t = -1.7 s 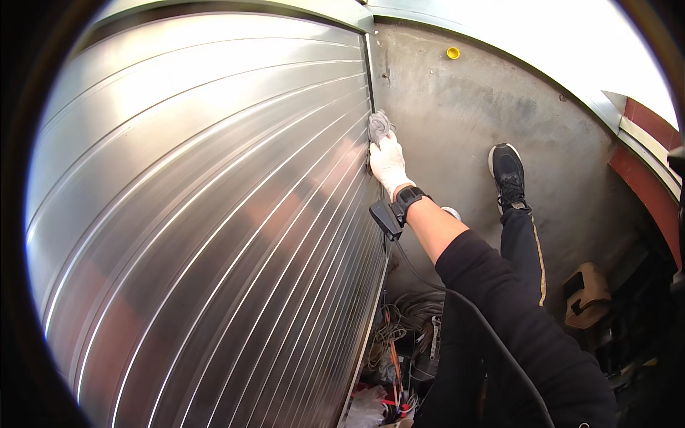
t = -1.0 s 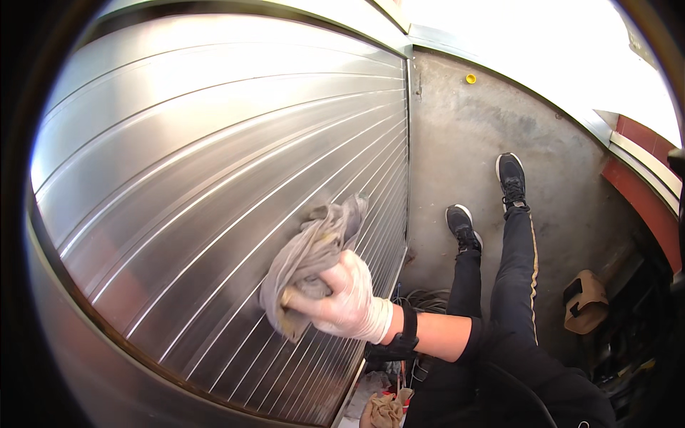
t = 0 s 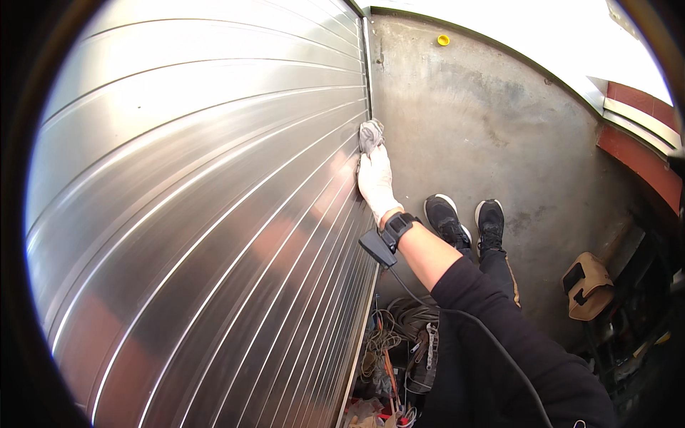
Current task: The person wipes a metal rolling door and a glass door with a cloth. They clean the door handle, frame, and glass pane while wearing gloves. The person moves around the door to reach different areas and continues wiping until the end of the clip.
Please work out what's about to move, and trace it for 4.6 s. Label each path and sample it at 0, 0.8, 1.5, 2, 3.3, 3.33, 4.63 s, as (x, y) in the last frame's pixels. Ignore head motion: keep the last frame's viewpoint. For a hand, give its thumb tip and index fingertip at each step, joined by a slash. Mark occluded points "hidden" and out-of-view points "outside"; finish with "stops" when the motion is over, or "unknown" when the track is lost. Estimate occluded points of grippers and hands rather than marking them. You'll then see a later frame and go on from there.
gray cleaning cloth: (370, 137) (367, 228) (372, 187) (274, 322) (292, 410) (306, 374) (377, 234)
beige cloth: (364, 422) outside (368, 421) (371, 427) outside outside outside
metal door with glass pane and round knob: (219, 198) (231, 250) (238, 250) (166, 257) (188, 304) (192, 299) (257, 289)
left hand: (339, 424)/(350, 420) (342, 424)/(350, 418) (338, 425)/(346, 416) (338, 417)/(349, 406) (343, 417)/(350, 406) (341, 417)/(349, 406) (336, 426)/(343, 416)
right hand: (361, 156)/(365, 133) (362, 253)/(365, 230) (364, 207)/(366, 184) (293, 358)/(269, 349) (303, 424)/outside (307, 399)/(285, 397) (372, 248)/(375, 228)

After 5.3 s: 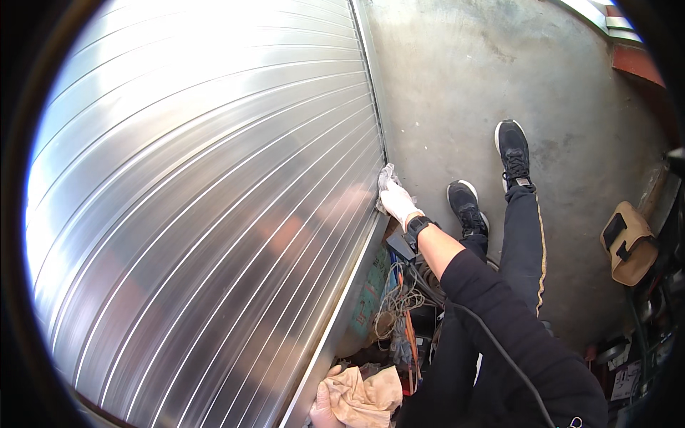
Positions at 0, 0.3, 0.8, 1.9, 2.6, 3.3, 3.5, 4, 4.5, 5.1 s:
gray cleaning cloth: (386, 180) (384, 151) (390, 145) (296, 388) (569, 414) hidden hidden hidden hidden hidden
beige cloth: (363, 396) (364, 391) (365, 394) (372, 407) (382, 421) hidden hidden hidden outside outside
metal door with glass pane and round knob: (219, 182) (230, 168) (245, 179) (140, 325) hidden hidden hidden hidden hidden hidden
left hand: (319, 382)/(336, 370) (322, 385)/(336, 374) (326, 394)/(336, 385) (330, 379)/(327, 367) (336, 401)/(354, 395) unknown
right hand: (384, 195)/(385, 176) (380, 149)/(373, 140) (390, 168)/(384, 153) (307, 423)/(302, 411) (598, 407)/(597, 361) unknown

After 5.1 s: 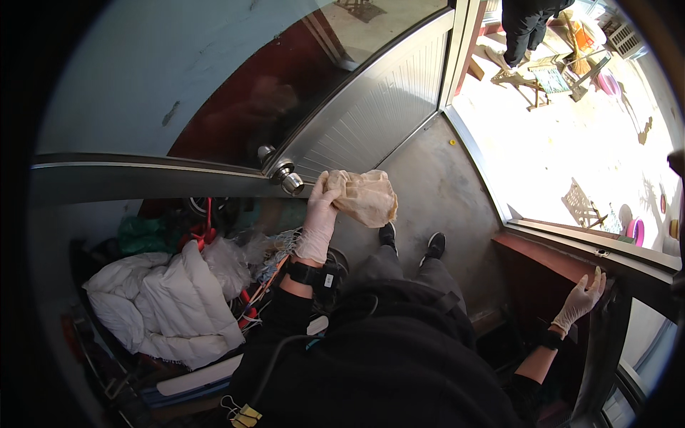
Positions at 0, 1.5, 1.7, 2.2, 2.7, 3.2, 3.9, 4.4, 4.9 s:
gray cleaning cloth: (607, 296) (607, 296) (607, 296) (607, 296) (607, 296) (607, 296) (607, 296) (594, 302) (340, 188)
beige cloth: (364, 197) (388, 192) (374, 178) (309, 157) (320, 167) (303, 240) (283, 232) (271, 229) (260, 225)
metal door with glass pane and round knob: (345, 96) (345, 96) (345, 96) (335, 117) (333, 117) (345, 94) (345, 94) (345, 94) (339, 113)
left hand: (337, 189)/(335, 171) (323, 201)/(333, 200) (269, 215)/(269, 213) (239, 197)/(238, 181) (232, 197)/(229, 182) (297, 220)/(306, 211) (274, 204)/(282, 211) (259, 206)/(256, 198) (252, 200)/(253, 194)
right hand: (590, 277)/(600, 267) (411, 195)/(403, 190) (383, 178)/(381, 174) (299, 166)/(305, 168) (314, 167)/(319, 167) (293, 239)/(294, 231) (596, 323)/(611, 317) (600, 312)/(600, 302) (357, 183)/(358, 174)

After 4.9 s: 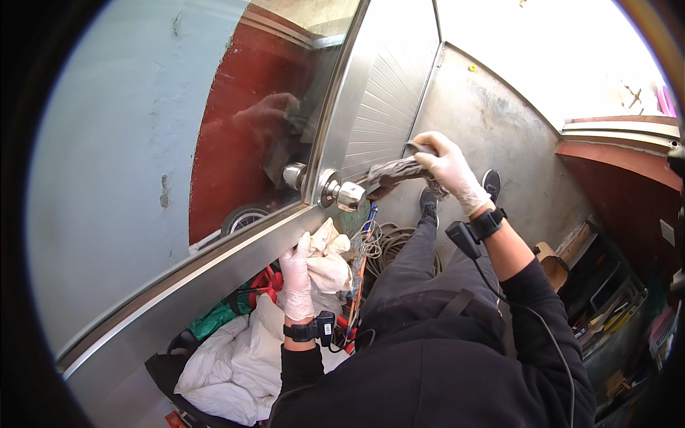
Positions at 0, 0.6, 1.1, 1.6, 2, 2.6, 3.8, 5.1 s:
gray cleaning cloth: (398, 171) (383, 157) (389, 160) (390, 166) (400, 144) (403, 127) (392, 128) (398, 132)
metal door with glass pane and round knob: (351, 86) (351, 96) (350, 93) (351, 82) (350, 77) (349, 68) (344, 62) (342, 57)
left hand: (304, 235)/(301, 227) (304, 240)/(303, 234) (300, 239)/(299, 233) (299, 238)/(296, 230) (298, 241)/(298, 235) (295, 240)/(293, 233) (290, 239)/(294, 233) (290, 245)/(289, 235)
right hand: (419, 158)/(415, 146) (338, 169)/(343, 163) (336, 163)/(342, 158) (337, 163)/(344, 159) (352, 113)/(358, 110) (352, 96)/(359, 96) (340, 134)/(348, 131) (352, 131)/(353, 127)

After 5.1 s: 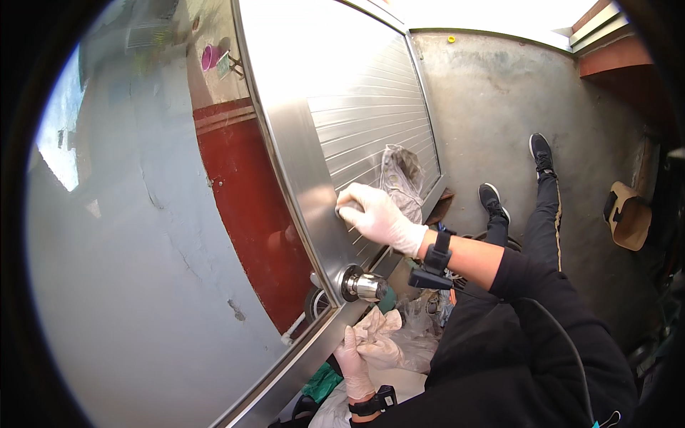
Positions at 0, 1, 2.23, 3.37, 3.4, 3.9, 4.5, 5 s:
gray cleaning cloth: (400, 180) (415, 212) (394, 219) (400, 251) (400, 251) (412, 253) (397, 269) (398, 238)
beige cloth: (378, 336) (377, 341) (382, 337) (383, 329) (383, 329) (384, 325) (385, 328) (384, 322)
metal door with glass pane and round knob: (294, 150) (288, 160) (319, 169) (323, 177) (323, 177) (327, 174) (327, 180) (322, 177)
left hand: (348, 329)/(346, 320) (346, 330)/(344, 321) (352, 321)/(346, 312) (354, 312)/(354, 305) (354, 312)/(354, 305) (356, 310)/(349, 303) (356, 313)/(354, 306) (351, 309)/(353, 301)
right hand: (347, 215)/(347, 210) (352, 222)/(351, 218) (346, 272)/(349, 265) (344, 282)/(345, 276) (343, 276)/(344, 270) (376, 272)/(370, 262) (378, 247)/(378, 244) (369, 250)/(364, 250)

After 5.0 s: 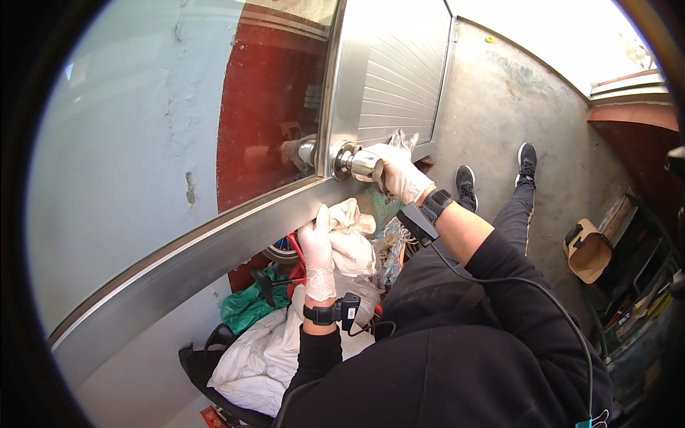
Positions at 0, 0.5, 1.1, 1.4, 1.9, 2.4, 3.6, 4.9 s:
gray cleaning cloth: (398, 148) (397, 175) (397, 171) (376, 162) (428, 156) (386, 167) (398, 208) (392, 221)
beige cloth: (351, 234) (356, 232) (355, 228) (356, 231) (357, 230) (360, 225) (338, 267) (333, 268)
metal door with glass pane and round knob: (350, 70) (351, 67) (341, 92) (339, 87) (343, 73) (341, 70) (341, 87) (347, 86)
left hand: (323, 208)/(325, 203) (322, 206)/(326, 202) (321, 202)/(328, 203) (320, 204)/(330, 206) (322, 199)/(323, 195) (330, 195)/(319, 187) (320, 232)/(288, 205) (317, 237)/(292, 204)
right hand: (366, 149)/(360, 149) (387, 157)/(387, 162) (380, 156)/(384, 160) (378, 164)/(380, 162) (377, 174)/(379, 168) (383, 174)/(382, 167) (343, 198)/(348, 189) (334, 216)/(337, 209)

